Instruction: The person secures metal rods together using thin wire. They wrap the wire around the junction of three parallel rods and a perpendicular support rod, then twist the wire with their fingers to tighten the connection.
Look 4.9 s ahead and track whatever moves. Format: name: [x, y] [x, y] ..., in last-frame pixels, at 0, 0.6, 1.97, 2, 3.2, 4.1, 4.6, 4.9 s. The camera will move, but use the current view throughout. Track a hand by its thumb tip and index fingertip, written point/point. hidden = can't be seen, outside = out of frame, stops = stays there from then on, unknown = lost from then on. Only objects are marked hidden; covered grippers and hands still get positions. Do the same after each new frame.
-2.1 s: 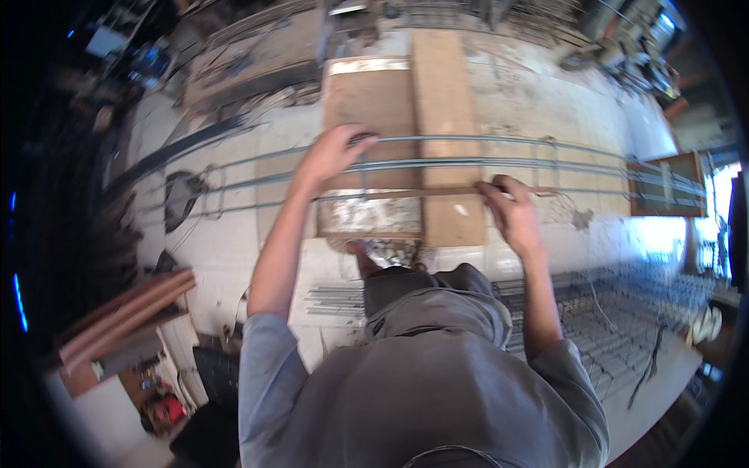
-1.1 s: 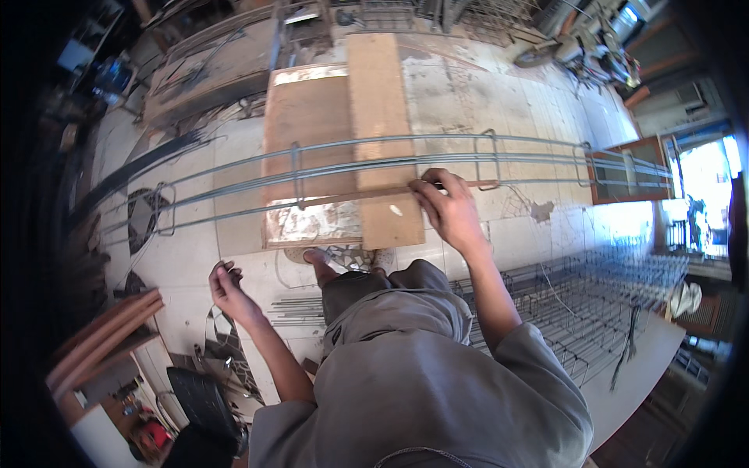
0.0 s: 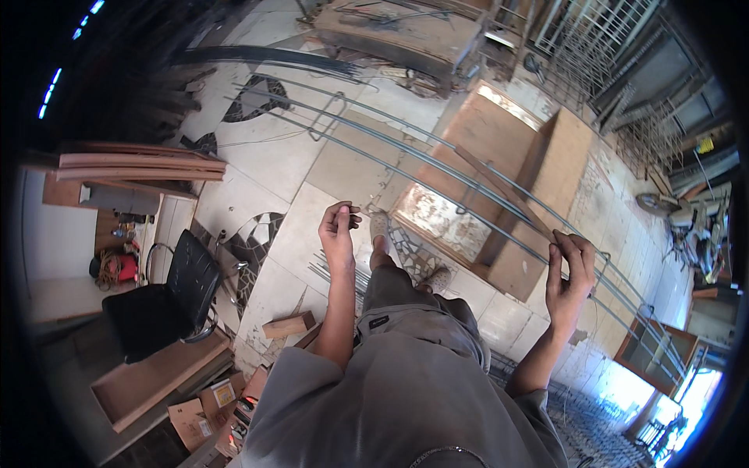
thin wooden stick: [532, 216] [399, 172] [386, 173] [386, 174] [374, 196] [372, 187] [379, 176] [387, 173]
thin tie wire: [363, 211] [280, 165] [295, 167] [295, 168] [291, 157] stops
left hand: [344, 205]/[349, 203] [308, 158]/[307, 151] [318, 145]/[320, 141] [318, 145]/[320, 140] [313, 141]/[319, 133] stops
right hand: [550, 249]/[555, 235] [404, 188]/[402, 169] [393, 198]/[395, 175] [393, 198]/[396, 175] [366, 205]/[377, 189] [365, 211]/[374, 178] [373, 191]/[376, 164] [382, 187]/[383, 161]

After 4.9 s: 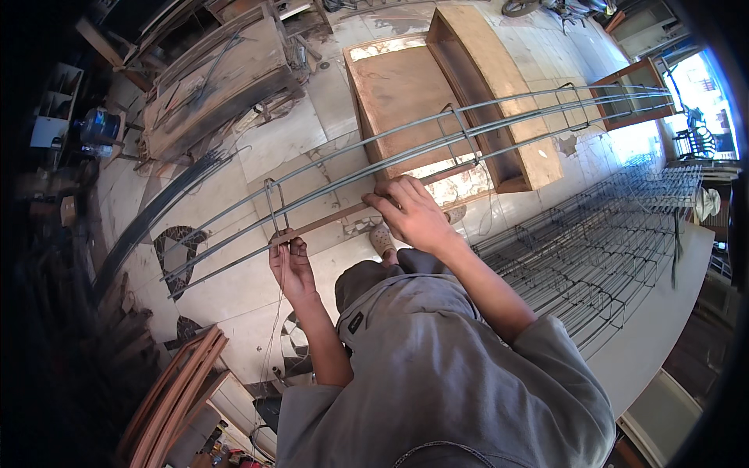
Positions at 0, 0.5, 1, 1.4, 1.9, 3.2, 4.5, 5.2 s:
thin wooden stick: [372, 202] [372, 200] [374, 203] [377, 199] [379, 195] [371, 205] [530, 140] [532, 139]
thin tie wire: [282, 278] [284, 278] [287, 275] [300, 281] hidden [302, 268] [385, 225] [410, 215]
left hand: [280, 247]/[277, 233] [283, 245]/[281, 233] [287, 245]/[284, 232] [290, 244]/[289, 228] [275, 196]/[286, 185] [273, 221]/[285, 209] [370, 220]/[379, 213] [385, 214]/[392, 205]
right hand: [388, 217]/[367, 198] [388, 216]/[366, 195] [392, 215]/[369, 195] [397, 211]/[372, 189] [399, 197]/[380, 187] [389, 218]/[365, 200] [543, 153]/[532, 132] [546, 151]/[533, 133]

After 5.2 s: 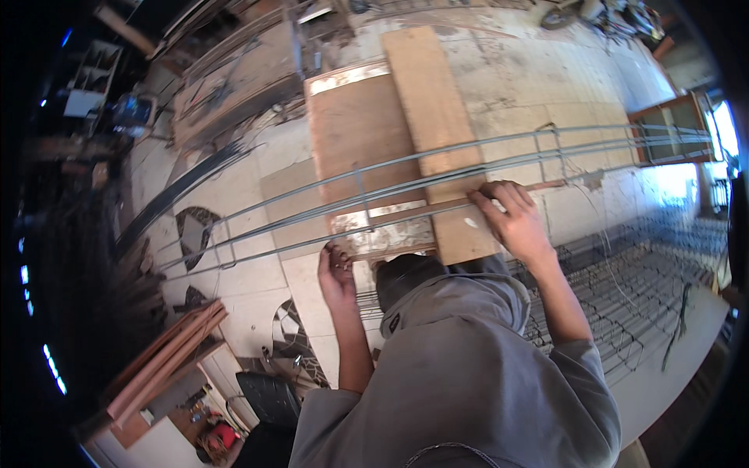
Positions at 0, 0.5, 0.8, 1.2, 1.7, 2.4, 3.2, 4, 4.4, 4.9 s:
thin wooden stick: [470, 200] [466, 204] [465, 201] [408, 207] [383, 222] [370, 214] [350, 220] stops
thin tie wire: [343, 256] [356, 253] [372, 254] [380, 233] [379, 233] [373, 244] [372, 230] stops
left hand: [321, 252]/[329, 244] [343, 244]/[348, 238] [374, 246]/[362, 246] [385, 229]/[372, 223] [383, 230]/[372, 224] [384, 235]/[365, 235] [379, 230]/[362, 224] [380, 235]/[375, 230] [388, 241]/[382, 236] [378, 244]/[368, 240]
right hand: [489, 216]/[473, 194] [487, 213]/[472, 195] [487, 204]/[475, 187] [417, 218]/[414, 202] [389, 228]/[386, 217] [385, 228]/[383, 211] [371, 221]/[372, 211] [371, 220]/[371, 213] [369, 222]/[370, 210] [365, 219]/[358, 207]

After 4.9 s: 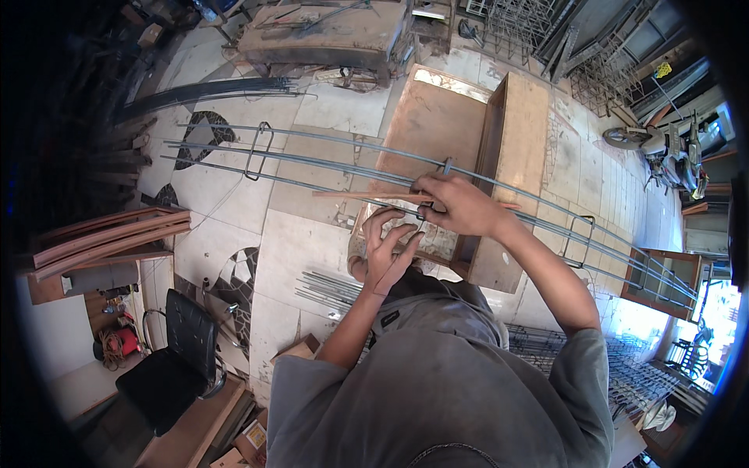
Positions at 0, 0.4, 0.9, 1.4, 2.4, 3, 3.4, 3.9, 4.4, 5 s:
thin wooden stick: [419, 198] [481, 206] [519, 256] [516, 227] stops
thin tie wire: [419, 225] [421, 222] [420, 218] [427, 220] [430, 224] [429, 217] [433, 213] [433, 239] [436, 221] [434, 243]
left hand: [415, 236]/[409, 227] [416, 233]/[424, 216] [417, 224]/[417, 215] [427, 220]/[415, 215] [430, 211]/[427, 211] [429, 210]/[423, 211] [431, 209]/[426, 208] [425, 209]/[428, 206] [429, 212]/[438, 206] [425, 217]/[427, 204]
right hand: [424, 207]/[423, 193] [468, 229]/[473, 225] [510, 276]/[520, 262] [468, 248]/[481, 242] [426, 234]/[432, 235] [419, 236]/[429, 222] [422, 233]/[429, 226] [433, 229]/[439, 235] [442, 223]/[444, 228] [442, 225]/[447, 232]

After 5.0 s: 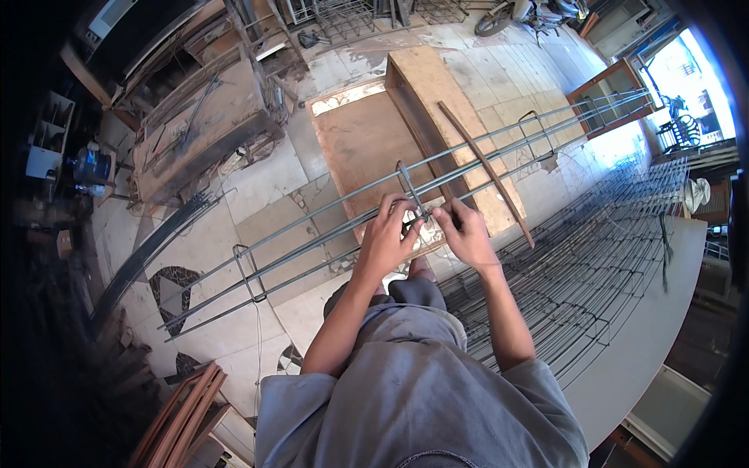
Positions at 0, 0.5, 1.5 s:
right hand: [438, 214]/[444, 216] [425, 228]/[429, 223] [432, 217]/[436, 206]

